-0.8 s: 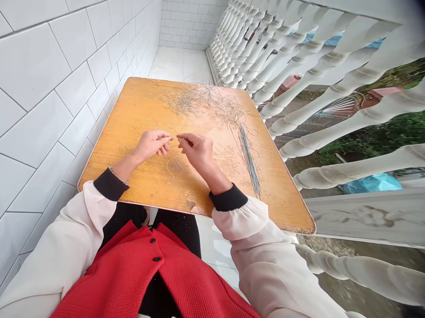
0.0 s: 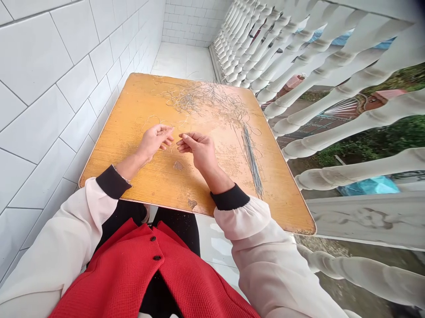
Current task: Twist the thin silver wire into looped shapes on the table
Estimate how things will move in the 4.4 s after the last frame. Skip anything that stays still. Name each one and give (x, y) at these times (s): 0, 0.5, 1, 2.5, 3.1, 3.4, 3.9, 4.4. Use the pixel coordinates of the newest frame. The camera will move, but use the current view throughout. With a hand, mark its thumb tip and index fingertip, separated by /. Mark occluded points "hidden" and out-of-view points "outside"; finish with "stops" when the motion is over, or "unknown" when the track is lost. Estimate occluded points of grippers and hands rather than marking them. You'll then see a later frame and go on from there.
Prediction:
thin looped silver wire: (171, 134) (175, 136) (175, 135) (164, 127) (169, 133) stops
left hand: (174, 129)/(172, 134) (181, 144)/(178, 145) (180, 138)/(177, 140) (162, 126)/(161, 129) (170, 131)/(170, 134) (170, 133)/(170, 135) (171, 134)/(172, 137) (172, 136)/(170, 140)
right hand: (179, 132)/(179, 139) (180, 133)/(180, 139) (180, 135)/(180, 141) (181, 147)/(171, 145) (177, 141)/(174, 142) (176, 142)/(174, 147) (177, 140)/(175, 145) (174, 140)/(171, 143)

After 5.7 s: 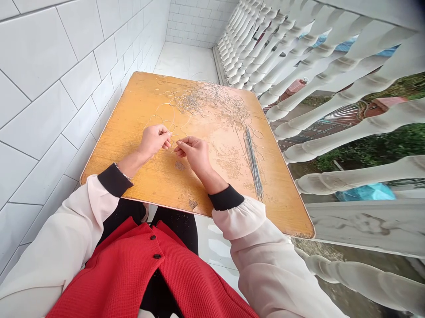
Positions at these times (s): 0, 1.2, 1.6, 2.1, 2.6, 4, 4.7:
thin looped silver wire: (170, 128) (170, 128) (170, 130) (172, 133) (178, 137) stops
left hand: (172, 134)/(169, 137) (170, 134)/(168, 137) (169, 132)/(168, 136) (170, 137)/(169, 140) (178, 152)/(180, 152) (171, 158)/(172, 159) (177, 158)/(181, 160)
right hand: (175, 141)/(177, 146) (178, 140)/(175, 140) (169, 143)/(173, 150) (173, 139)/(174, 145) (181, 135)/(186, 143) (186, 134)/(190, 142) (183, 136)/(187, 144)

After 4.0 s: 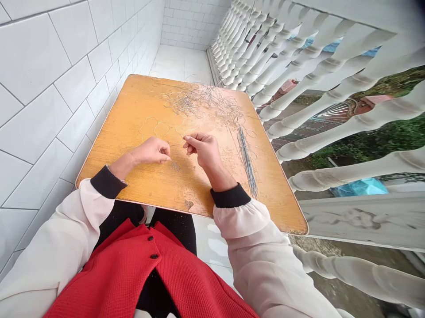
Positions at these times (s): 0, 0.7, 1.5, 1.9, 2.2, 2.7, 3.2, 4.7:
thin looped silver wire: (171, 140) (172, 138) (167, 132) (165, 128) (165, 127) (173, 139) stops
left hand: (167, 160)/(167, 160) (173, 159)/(176, 161) (169, 134)/(166, 137) (168, 132)/(164, 135) (167, 132)/(164, 135) (177, 147)/(173, 149) (179, 151)/(175, 154) (174, 155)/(174, 158)
right hand: (180, 136)/(185, 143) (177, 137)/(182, 145) (170, 141)/(171, 150) (164, 153)/(165, 152) (164, 153)/(165, 151) (183, 130)/(182, 139) (186, 132)/(188, 137) (201, 131)/(196, 128)

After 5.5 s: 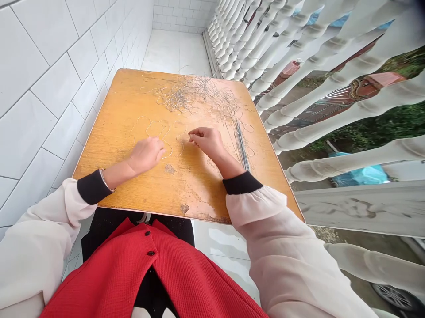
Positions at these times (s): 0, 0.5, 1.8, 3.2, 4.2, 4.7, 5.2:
left hand: (161, 150)/(158, 154) (182, 141)/(189, 135) (177, 131)/(183, 124) (162, 162)/(161, 165) (146, 138)/(148, 140) (161, 139)/(163, 138) (165, 139)/(167, 145)
right hand: (192, 138)/(187, 136) (179, 154)/(178, 147) (177, 162)/(175, 152) (173, 160)/(168, 162) (191, 139)/(185, 142) (180, 130)/(173, 128) (168, 131)/(167, 137)

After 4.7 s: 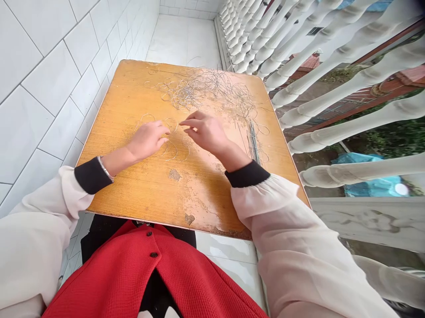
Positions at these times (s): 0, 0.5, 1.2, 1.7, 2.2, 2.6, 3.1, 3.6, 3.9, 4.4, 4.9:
left hand: (165, 140)/(168, 138) (170, 139)/(171, 145) (171, 140)/(173, 145) (168, 139)/(171, 140) (173, 138)/(170, 143) (171, 138)/(171, 142) (160, 143)/(168, 145) (157, 147)/(166, 148) (155, 144)/(164, 146) (156, 155)/(168, 155) (154, 141)/(161, 142)
right hand: (187, 130)/(179, 127) (173, 131)/(172, 137) (175, 131)/(173, 138) (184, 153)/(176, 156) (178, 155)/(176, 161) (177, 155)/(176, 160) (189, 137)/(177, 132) (182, 140)/(171, 135) (178, 141)/(168, 140) (171, 128)/(164, 128) (173, 121)/(168, 121)

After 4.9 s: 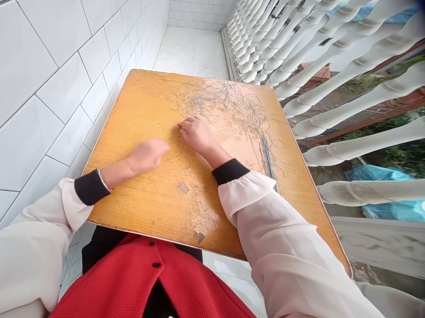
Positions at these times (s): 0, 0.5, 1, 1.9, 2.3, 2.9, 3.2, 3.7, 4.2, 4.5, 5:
left hand: (161, 149)/(168, 150) (172, 124)/(173, 125) (168, 122)/(173, 124) (174, 136)/(170, 136) (168, 151)/(168, 154) (167, 156)/(167, 161) (171, 159)/(168, 160) (161, 145)/(165, 146) (167, 159)/(168, 159) stops
right hand: (181, 129)/(176, 129) (181, 125)/(176, 127) (182, 121)/(175, 124) (182, 122)/(176, 124) (185, 123)/(177, 124) (179, 123)/(173, 125) (180, 123)/(174, 125) (189, 115)/(183, 118) (204, 145)/(203, 150) (198, 158)/(196, 164) (205, 146)/(198, 148)

